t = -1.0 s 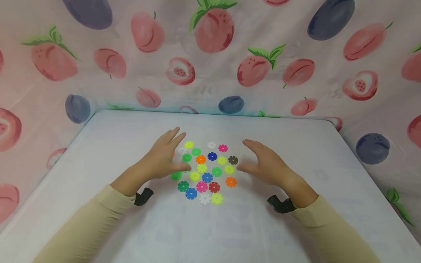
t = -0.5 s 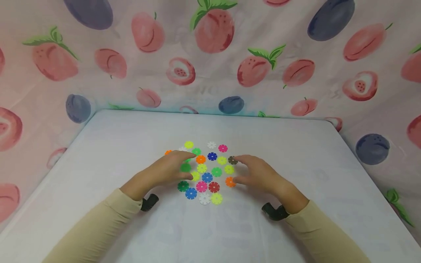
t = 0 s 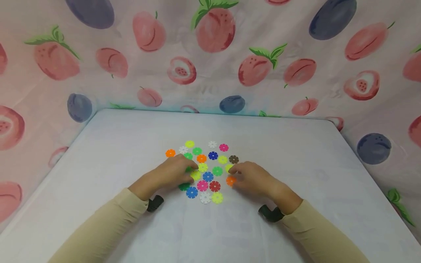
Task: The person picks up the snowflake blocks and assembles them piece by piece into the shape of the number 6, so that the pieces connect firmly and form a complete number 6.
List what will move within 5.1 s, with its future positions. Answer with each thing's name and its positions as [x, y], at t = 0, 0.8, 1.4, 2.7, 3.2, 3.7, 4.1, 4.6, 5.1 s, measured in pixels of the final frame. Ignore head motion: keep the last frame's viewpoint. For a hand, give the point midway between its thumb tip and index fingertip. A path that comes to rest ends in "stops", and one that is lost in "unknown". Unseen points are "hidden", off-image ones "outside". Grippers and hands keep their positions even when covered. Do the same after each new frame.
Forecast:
yellow snowflake block: [196, 175] [197, 176] [196, 176] [196, 176] [196, 176] [203, 173] [209, 172] [213, 171] [213, 172]
orange snowflake block: [232, 180] [231, 181] [231, 182] [231, 182] [233, 182] [228, 173] [228, 169] [224, 170] [224, 171]
left hand: [197, 176] [199, 176] [200, 175] [199, 177] [200, 177] [205, 173] [212, 171] stops
right hand: [231, 179] [231, 180] [230, 181] [231, 182] [233, 183] [227, 176] [225, 173] [222, 174] [221, 173]

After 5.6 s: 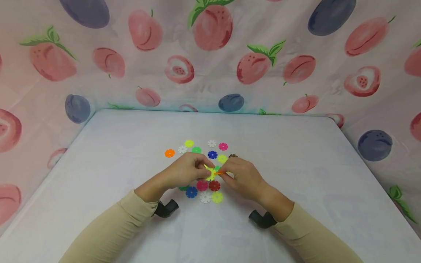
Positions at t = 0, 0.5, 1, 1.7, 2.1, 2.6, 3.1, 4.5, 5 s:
yellow snowflake block: [210, 174] [211, 174] [210, 172] [201, 167] [195, 165] [197, 167] [197, 168] [197, 164] [197, 164]
orange snowflake block: [220, 173] [219, 173] [217, 171] [215, 168] [208, 167] [209, 169] [210, 169] [210, 166] [210, 164]
left hand: [213, 172] [214, 172] [213, 169] [211, 169] [205, 168] [207, 169] [208, 170] [208, 167] [208, 166]
right hand: [220, 175] [219, 175] [220, 173] [220, 170] [230, 166] [230, 171] [231, 172] [223, 163] [223, 162]

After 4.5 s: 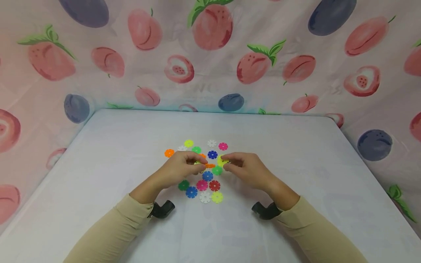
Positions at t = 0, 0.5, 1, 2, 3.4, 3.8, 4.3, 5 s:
yellow snowflake block: [197, 164] [197, 164] [197, 164] [198, 165] [196, 164] [195, 165] [189, 162] [188, 163]
orange snowflake block: [210, 166] [210, 164] [210, 164] [211, 166] [208, 164] [205, 165] [199, 161] [197, 162]
yellow snowflake block: [224, 162] [224, 161] [222, 161] [221, 165] [216, 164] [214, 166] [207, 162] [206, 163]
right hand: [223, 163] [223, 162] [221, 161] [220, 165] [216, 164] [217, 165] [221, 166] [217, 170]

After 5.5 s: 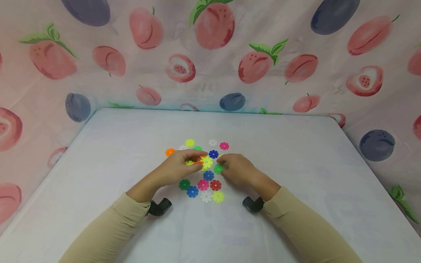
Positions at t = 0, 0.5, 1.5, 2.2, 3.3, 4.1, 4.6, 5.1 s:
yellow snowflake block: [189, 164] [190, 164] [189, 164] [191, 164] [192, 165] [198, 181] [197, 182] [191, 180]
orange snowflake block: [199, 162] [199, 162] [198, 162] [200, 161] [200, 161] [204, 172] [202, 174] [196, 171]
light green snowflake block: [218, 169] [218, 169] [221, 167] [219, 161] [216, 160] [216, 162] [215, 163] [210, 162]
right hand: [220, 167] [218, 169] [223, 169] [218, 165] [216, 163] [217, 163] [216, 164] [231, 159]

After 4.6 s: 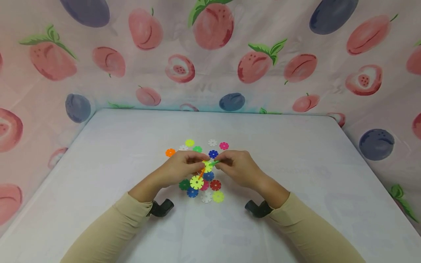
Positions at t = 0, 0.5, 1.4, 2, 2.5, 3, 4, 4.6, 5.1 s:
yellow snowflake block: hidden [223, 158] [223, 162] [224, 168] [226, 172] [227, 172] [225, 160] [221, 163] [219, 164]
right hand: [216, 164] [230, 158] [224, 163] [222, 168] [224, 175] [225, 174] [227, 160] [223, 162] [221, 162]

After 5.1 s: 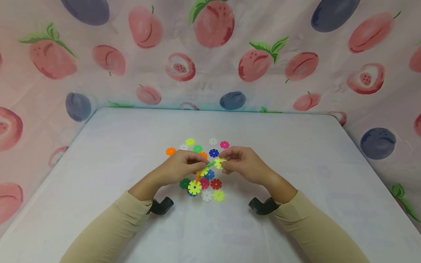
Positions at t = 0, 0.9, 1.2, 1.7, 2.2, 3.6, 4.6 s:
yellow snowflake block: [195, 188] [185, 180] [185, 179] [185, 179] hidden [184, 181] [185, 183]
light green snowflake block: [210, 165] [208, 163] [208, 162] [208, 161] [208, 160] [199, 158] [198, 158]
yellow snowflake block: [220, 163] [217, 163] [216, 162] [216, 162] [215, 160] [208, 157] [205, 154]
red snowflake block: [216, 184] [216, 184] [216, 184] [216, 184] [216, 184] [215, 183] [219, 160]
left hand: [209, 165] [208, 164] [208, 164] [208, 162] [209, 162] [203, 160] [206, 154]
right hand: [221, 161] [218, 162] [218, 161] [217, 160] [216, 159] [216, 181] [220, 165]

